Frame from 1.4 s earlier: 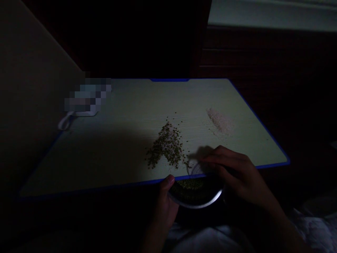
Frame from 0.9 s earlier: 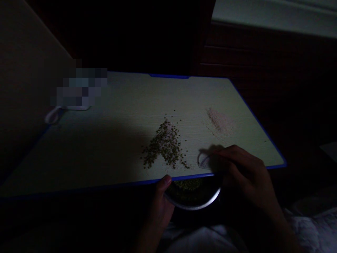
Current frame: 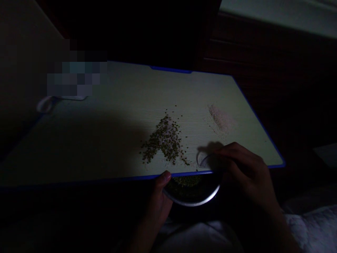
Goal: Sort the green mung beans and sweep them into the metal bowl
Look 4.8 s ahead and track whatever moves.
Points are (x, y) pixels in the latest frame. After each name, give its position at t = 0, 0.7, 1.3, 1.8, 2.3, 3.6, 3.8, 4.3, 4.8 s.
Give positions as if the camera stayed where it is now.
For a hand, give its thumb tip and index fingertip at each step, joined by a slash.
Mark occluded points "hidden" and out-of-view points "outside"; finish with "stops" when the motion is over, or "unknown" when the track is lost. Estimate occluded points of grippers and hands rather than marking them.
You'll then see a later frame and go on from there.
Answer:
curved white paper scraper: (208, 162) (202, 162) (199, 165) (197, 156) (194, 158) (195, 160) (194, 161) stops
right hand: (225, 159)/(214, 156) (220, 162)/(210, 158) (216, 166)/(205, 161) (214, 160)/(204, 157) (212, 159)/(200, 155) (214, 162)/(204, 159) (212, 163)/(200, 159) (214, 166)/(203, 162) (211, 166)/(200, 162)

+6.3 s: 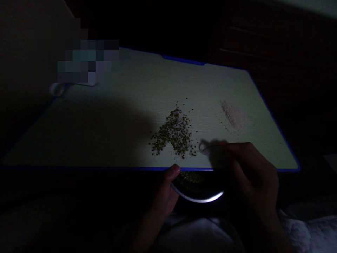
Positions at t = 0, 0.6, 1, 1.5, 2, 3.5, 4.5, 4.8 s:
curved white paper scraper: (210, 148) (204, 152) (203, 150) (204, 153) (199, 149) (204, 162) (199, 165) (200, 155)
left hand: (177, 165)/(177, 151) (177, 164)/(179, 153) (177, 165)/(177, 152) (177, 164)/(177, 152) (177, 164)/(177, 151) (177, 165)/(179, 154) (179, 164)/(182, 157) (177, 164)/(178, 153)
right hand: (229, 158)/(221, 150) (223, 158)/(212, 151) (224, 156)/(213, 151) (223, 158)/(214, 153) (218, 155)/(206, 149) (224, 163)/(211, 158) (222, 170)/(210, 163) (220, 164)/(210, 155)

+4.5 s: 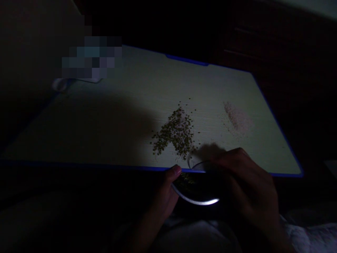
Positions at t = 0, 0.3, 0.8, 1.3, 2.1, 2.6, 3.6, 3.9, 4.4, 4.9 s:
curved white paper scraper: (201, 167) (202, 156) (204, 153) (215, 122) (214, 151) (219, 143) (220, 164) (217, 164) (213, 164) (212, 162)
left hand: (180, 164)/(182, 157) (178, 164)/(179, 153) (178, 164)/(178, 151) (176, 165)/(170, 148) (178, 165)/(174, 149) (178, 164)/(177, 150) (177, 164)/(175, 149) (178, 165)/(178, 151) (178, 164)/(181, 155) (179, 164)/(179, 152)
right hand: (224, 172)/(212, 165) (222, 166)/(212, 156) (227, 164)/(216, 153) (234, 131)/(225, 120) (236, 150)/(227, 149) (237, 150)/(229, 143) (243, 166)/(233, 162) (239, 166)/(229, 163) (236, 170)/(225, 167) (233, 168)/(221, 164)

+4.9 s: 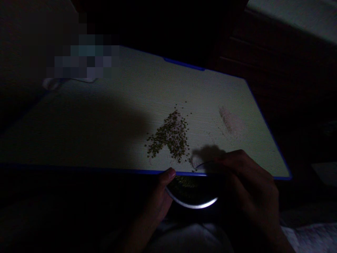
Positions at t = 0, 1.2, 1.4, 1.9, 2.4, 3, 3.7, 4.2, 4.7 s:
curved white paper scraper: (206, 166) (208, 170) (202, 168) (201, 171) (209, 149) (202, 158) (199, 158) (197, 169) (203, 156)
left hand: (173, 168)/(174, 155) (173, 167)/(175, 159) (173, 166)/(176, 160) (173, 168)/(176, 161) (172, 167)/(171, 153) (173, 167)/(176, 160) (173, 168)/(176, 162) (173, 167)/(177, 168) (173, 167)/(177, 160)
right hand: (226, 171)/(215, 167) (229, 173)/(219, 171) (225, 173)/(214, 168) (222, 177)/(212, 171) (228, 161)/(221, 152) (222, 166)/(212, 161) (220, 166)/(209, 160) (218, 175)/(208, 168) (221, 168)/(214, 160)

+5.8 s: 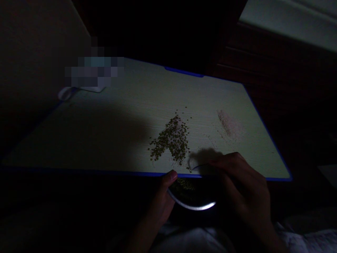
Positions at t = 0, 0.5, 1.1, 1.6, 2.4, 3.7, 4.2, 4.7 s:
curved white paper scraper: (200, 168) (197, 166) (194, 165) (195, 172) (210, 153) (227, 129) (236, 113) (216, 117)
left hand: (175, 170)/(178, 161) (175, 170)/(179, 163) (175, 170)/(180, 168) (175, 169)/(179, 164) (173, 171)/(171, 157) (171, 170)/(165, 157) (171, 167)/(166, 156) (167, 170)/(167, 161)
right hand: (219, 173)/(209, 169) (217, 173)/(208, 168) (212, 169)/(202, 165) (216, 175)/(206, 172) (228, 164)/(221, 155) (239, 130)/(232, 127) (249, 111)/(243, 110) (223, 118)/(217, 115)

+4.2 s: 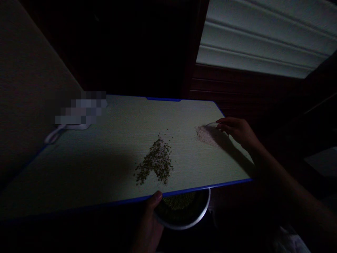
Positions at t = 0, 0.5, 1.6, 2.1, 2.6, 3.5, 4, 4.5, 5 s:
metal bowl: (183, 207) (184, 211) (186, 211) (190, 213) stops
curved white paper scraper: (211, 127) (194, 133) (179, 146) (183, 170) (193, 178) (196, 159) (194, 138) (176, 127) (179, 145)
left hand: (160, 189)/(156, 178) (158, 193)/(158, 184) (158, 196)/(164, 187) (161, 193)/(159, 181) (162, 192)/(163, 181) (163, 192)/(163, 182) (162, 192)/(159, 184) (162, 193)/(164, 183) (163, 192)/(162, 184)
right hand: (219, 125)/(216, 124) (201, 134)/(196, 132) (177, 141)/(172, 143) (198, 163)/(189, 164) (207, 176)/(196, 174) (210, 160)/(203, 158) (208, 139)/(202, 135) (182, 122)/(176, 120) (184, 137)/(178, 139)

